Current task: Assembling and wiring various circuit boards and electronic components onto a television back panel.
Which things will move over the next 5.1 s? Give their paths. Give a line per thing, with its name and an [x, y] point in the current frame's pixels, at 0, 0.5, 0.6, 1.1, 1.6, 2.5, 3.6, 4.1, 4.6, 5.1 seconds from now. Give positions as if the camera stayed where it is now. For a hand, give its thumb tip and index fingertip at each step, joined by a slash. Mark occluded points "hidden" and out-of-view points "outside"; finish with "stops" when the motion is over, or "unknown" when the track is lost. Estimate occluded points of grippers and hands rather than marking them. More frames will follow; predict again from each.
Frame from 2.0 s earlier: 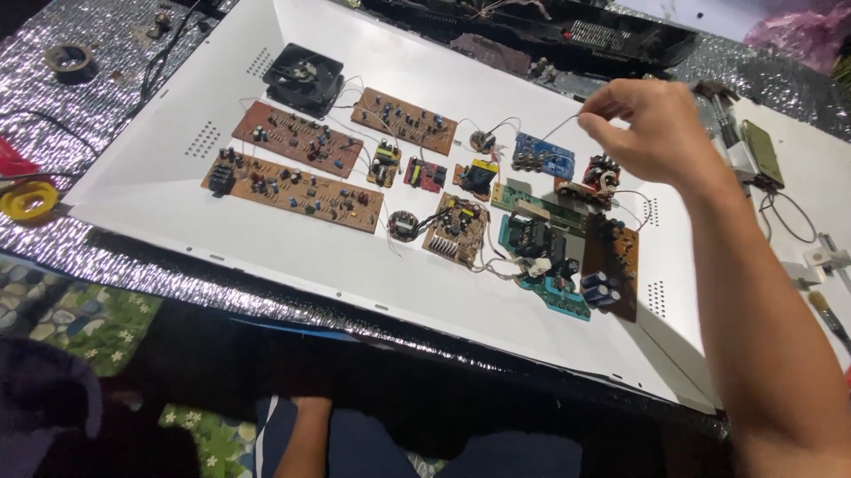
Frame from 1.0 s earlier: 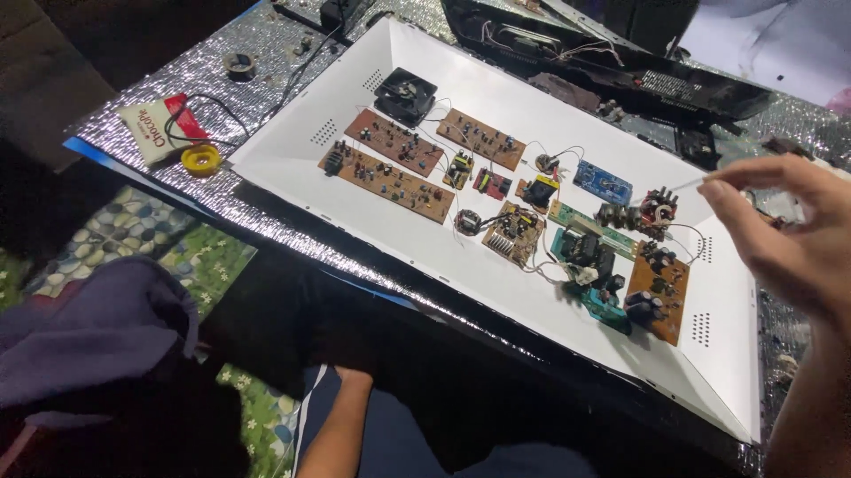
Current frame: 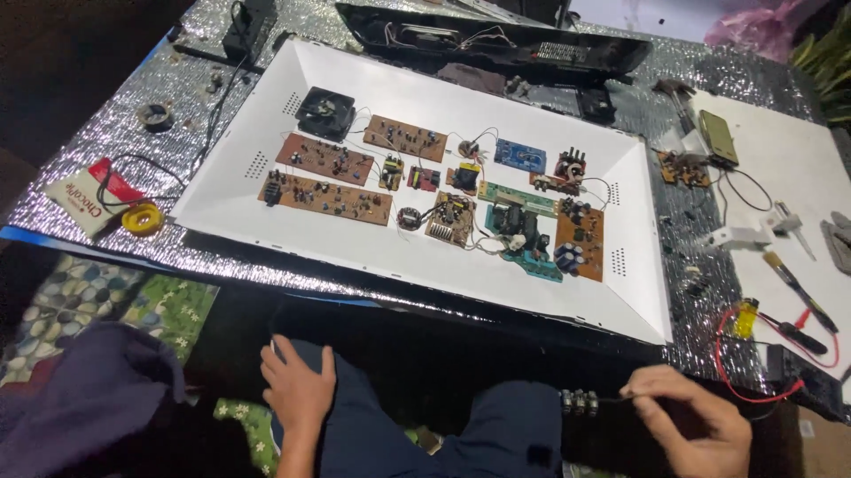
small black connector block with wire: [578, 401] [556, 199] [525, 166] [515, 165] [593, 204] [727, 269] [608, 172] [500, 161] stops
left hand: [325, 350]/[276, 339] [333, 355]/[270, 347] [335, 353]/[273, 356] [342, 349]/[289, 372] [348, 341]/[292, 332] [358, 354]/[305, 346] [362, 353]/[313, 344] stops
right hand: [636, 398]/[635, 396] [586, 200]/[589, 191] [568, 168]/[572, 162] [548, 135]/[548, 139] [725, 148]/[726, 148] [710, 266]/[722, 254] [612, 175]/[606, 156] [507, 163]/[489, 152] [496, 160]/[488, 157] [499, 162]/[484, 154]

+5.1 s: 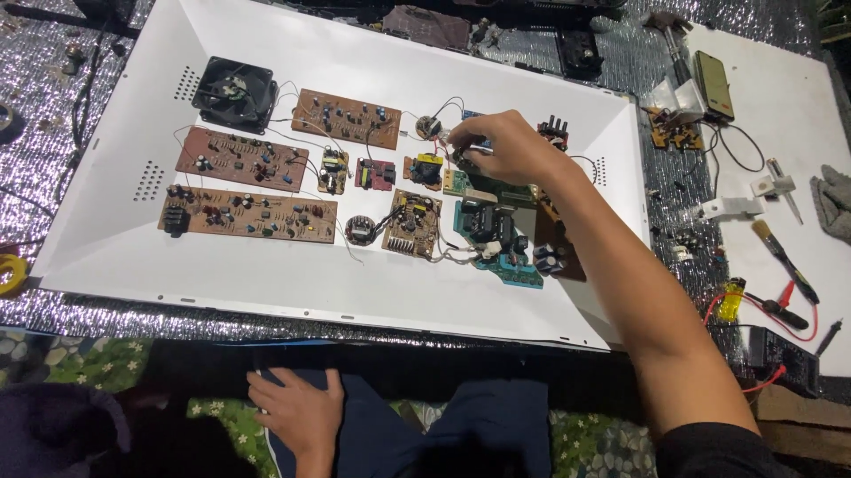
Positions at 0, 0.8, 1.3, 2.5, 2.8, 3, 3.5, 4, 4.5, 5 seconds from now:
right hand: [468, 155]/[449, 143] [473, 152]/[460, 142] [476, 149]/[461, 138] [470, 171]/[466, 148] [467, 170]/[466, 150] [467, 170]/[466, 148] [472, 187]/[466, 140] [473, 186]/[467, 137] [517, 163]/[521, 120] [568, 262]/[565, 220]

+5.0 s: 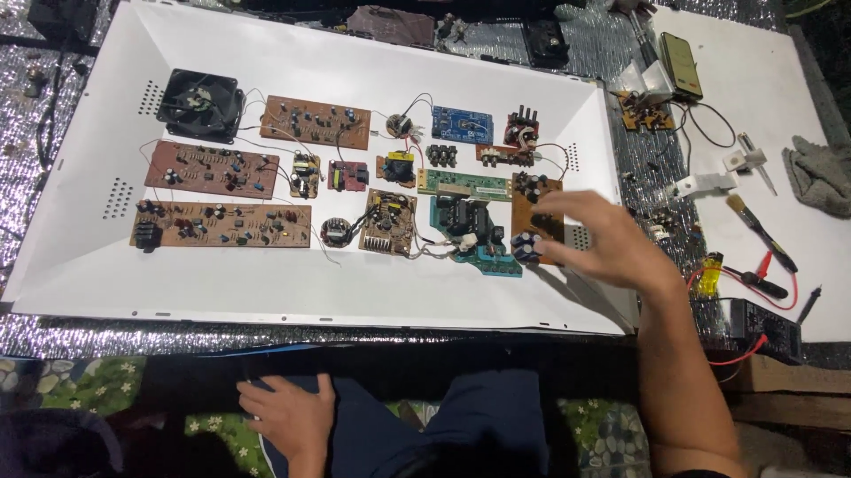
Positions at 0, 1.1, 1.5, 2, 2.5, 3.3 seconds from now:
brown circuit board with large blue capacitors: [536, 219] [545, 219] [546, 219] [544, 220] [546, 240] [546, 240]
right hand: [540, 248]/[535, 207] [541, 264]/[538, 232] [541, 265]/[538, 232] [528, 243]/[526, 217] [503, 214]/[495, 205] [509, 211]/[503, 202]

